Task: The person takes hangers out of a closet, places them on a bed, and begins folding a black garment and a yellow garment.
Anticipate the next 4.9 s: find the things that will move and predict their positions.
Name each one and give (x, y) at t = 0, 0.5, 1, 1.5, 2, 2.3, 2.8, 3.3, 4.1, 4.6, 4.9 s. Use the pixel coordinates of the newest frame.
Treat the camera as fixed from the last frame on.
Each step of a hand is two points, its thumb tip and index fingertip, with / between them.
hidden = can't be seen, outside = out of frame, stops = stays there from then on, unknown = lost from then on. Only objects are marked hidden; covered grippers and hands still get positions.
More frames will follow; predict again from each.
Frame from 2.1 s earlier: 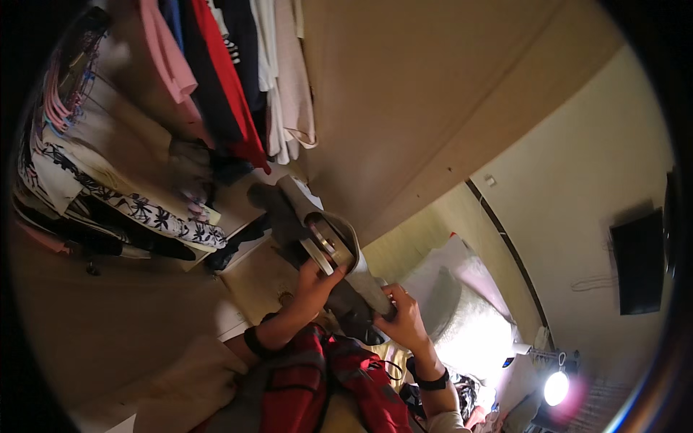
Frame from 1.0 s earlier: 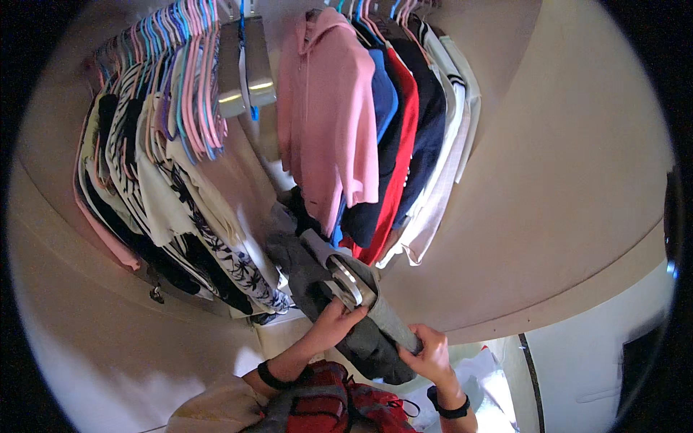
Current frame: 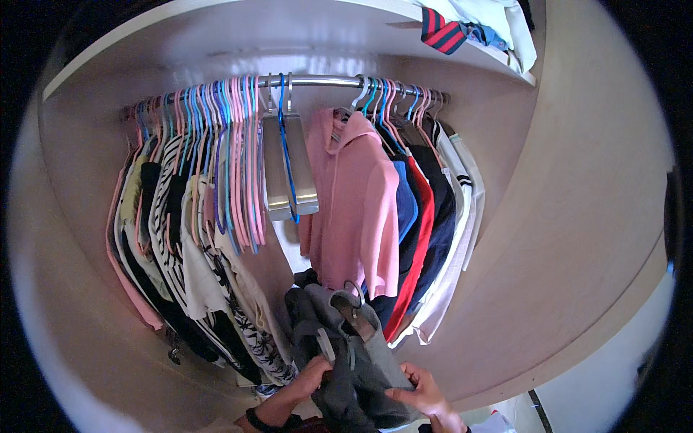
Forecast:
gray collared shirt on hanger: (368, 352) (376, 337) (400, 318) (397, 289) (381, 254) (367, 231) (364, 209) (360, 199) (353, 202) (358, 209) (358, 212)
dark gray top on white hanger: (330, 373) (322, 383) (342, 389) (343, 385) (335, 365) (325, 354) (328, 343) (326, 340) (319, 342) (323, 350) (327, 354)
left hand: (333, 362)/(343, 359) (320, 369)/(326, 358) (334, 377)/(337, 362) (333, 372)/(336, 359) (328, 347)/(336, 337) (322, 339)/(331, 330) (327, 331)/(337, 325) (326, 326)/(338, 319) (319, 330)/(328, 324) (321, 334)/(331, 328) (324, 339)/(333, 332)
right hand: (387, 393)/(389, 379) (397, 360)/(397, 343) (419, 323)/(420, 305) (416, 299)/(418, 281) (405, 255)/(411, 239) (395, 222)/(399, 210) (391, 180)/(394, 174) (381, 157)/(381, 155) (373, 152)/(386, 143) (375, 164)/(386, 146) (380, 177)/(389, 149)

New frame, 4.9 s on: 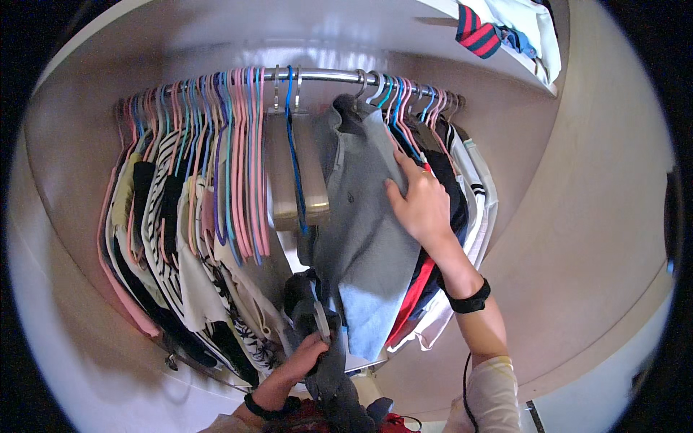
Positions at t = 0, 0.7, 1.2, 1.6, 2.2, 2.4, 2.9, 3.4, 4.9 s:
gray collared shirt on hanger: (370, 222) (385, 166) stops
dark gray top on white hanger: (328, 363) (349, 349) (360, 333) (361, 318) (374, 283) (372, 264) (363, 210) (355, 193) (349, 215)
left hand: (326, 347)/(335, 340) (360, 325)/(370, 313) (374, 280)/(382, 278) (376, 256)/(378, 257) (378, 278)/(367, 242) (376, 275)/(357, 235) (361, 270)/(337, 231) unknown
right hand: (393, 183)/(404, 153) (413, 286)/(425, 280) (396, 377)/(416, 361) (405, 353)/(415, 333) (424, 298)/(434, 283) (421, 269)/(430, 255) (399, 195)/(412, 190) (384, 157)/(401, 159) (372, 165)/(395, 160)

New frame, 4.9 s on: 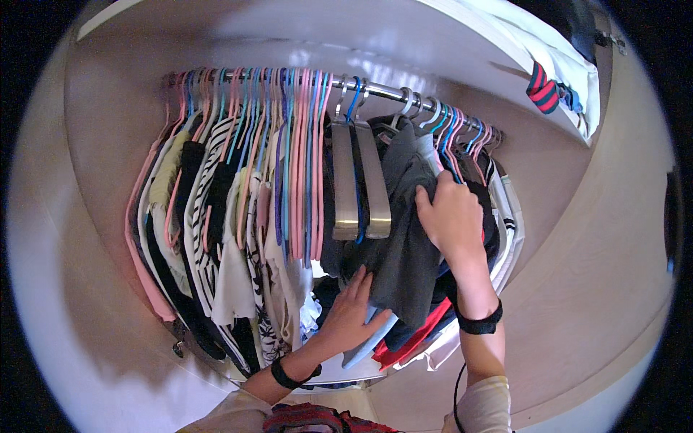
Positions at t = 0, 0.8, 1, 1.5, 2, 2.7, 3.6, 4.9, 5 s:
dark gray top on white hanger: (403, 233) (400, 269) stops
bunch of colorful hangers: (303, 173) (303, 173) (296, 180) (308, 181) (319, 177) (317, 170) (331, 151) (394, 391) (396, 397)
wide metal hanger: (372, 179) (372, 179) (370, 180) (374, 180) (372, 175) (369, 170) (387, 157) (401, 328) (401, 333)
left hand: (385, 312)/(367, 273) (291, 283)/(278, 251) (288, 275)/(273, 239) (295, 242)/(286, 201) (325, 187)/(327, 177) (335, 176)/(332, 168) (353, 157)/(344, 138) (379, 423)/(355, 397) (380, 426)/(357, 401)
right hand: (424, 187)/(444, 186) (378, 186)/(396, 164) (376, 186)/(378, 173) (369, 182)/(359, 180) (355, 180)/(351, 181) (344, 168)/(337, 167) (360, 147)/(351, 143) (382, 417)/(376, 390) (383, 420)/(377, 392)

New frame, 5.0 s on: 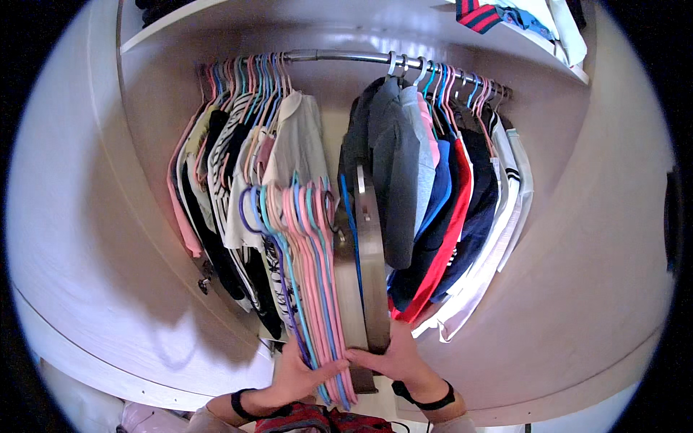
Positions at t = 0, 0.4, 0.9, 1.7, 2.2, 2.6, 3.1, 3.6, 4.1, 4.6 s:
bunch of colorful hangers: (314, 284) (309, 301) (335, 333) outside hidden hidden hidden hidden hidden outside
wide metal hanger: (371, 260) (374, 279) (424, 339) outside hidden hidden hidden hidden hidden outside
left hand: (344, 361)/(329, 330) (341, 388)/(331, 358) outside/(322, 417) outside outside outside outside unknown
right hand: (346, 354)/(350, 325) (344, 383)/(355, 350) outside/(356, 425) outside unknown

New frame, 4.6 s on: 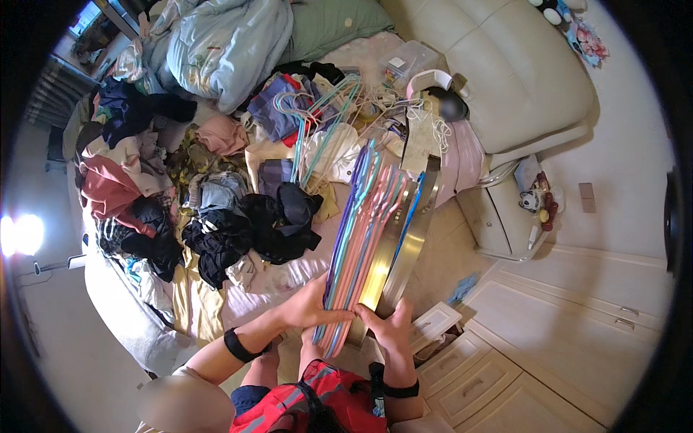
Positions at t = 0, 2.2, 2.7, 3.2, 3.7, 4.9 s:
bunch of colorful hangers: (363, 238) (324, 148) (318, 147) stops
wide metal hanger: (413, 238) (361, 157) (371, 150) (248, 202) (174, 289) (164, 358)
left hand: (351, 320)/(352, 275) (306, 226)/(295, 202) (300, 255)/(294, 238) (276, 289)/(274, 260) (205, 328)/(208, 296) (173, 362)/(173, 342)
right hand: (359, 306)/(366, 295) (345, 181)/(350, 177) (353, 204)/(355, 196) (271, 273)/(270, 263) (230, 341)/(228, 334) (225, 238)/(233, 232)

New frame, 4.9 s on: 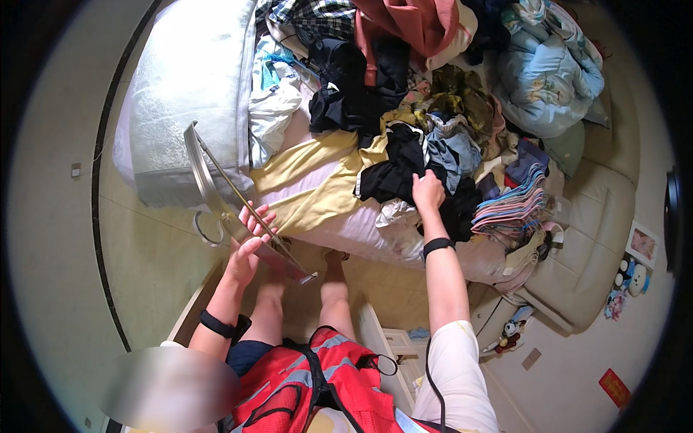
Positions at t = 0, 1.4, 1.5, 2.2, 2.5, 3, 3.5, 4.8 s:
wide metal hanger: (225, 214) (202, 192) (208, 192) (379, 169) (392, 183) (385, 185) (379, 172) hidden
black garment with white stripes: (396, 168) (318, 184) (318, 184) (318, 184) (318, 184) (322, 189) (346, 206) outside
left hand: (258, 241)/(252, 201) (245, 232)/(242, 193) (258, 231)/(253, 196) (286, 207)/(276, 194) (301, 198)/(295, 198) (308, 211)/(309, 211) (350, 236)/(353, 247) (429, 339)/(434, 291)
right hand: (415, 175)/(424, 179) (291, 216)/(293, 186) (275, 257)/(277, 212) (361, 255)/(359, 243) (368, 263)/(367, 254) (365, 258)/(366, 249) (347, 254)/(359, 237) unknown

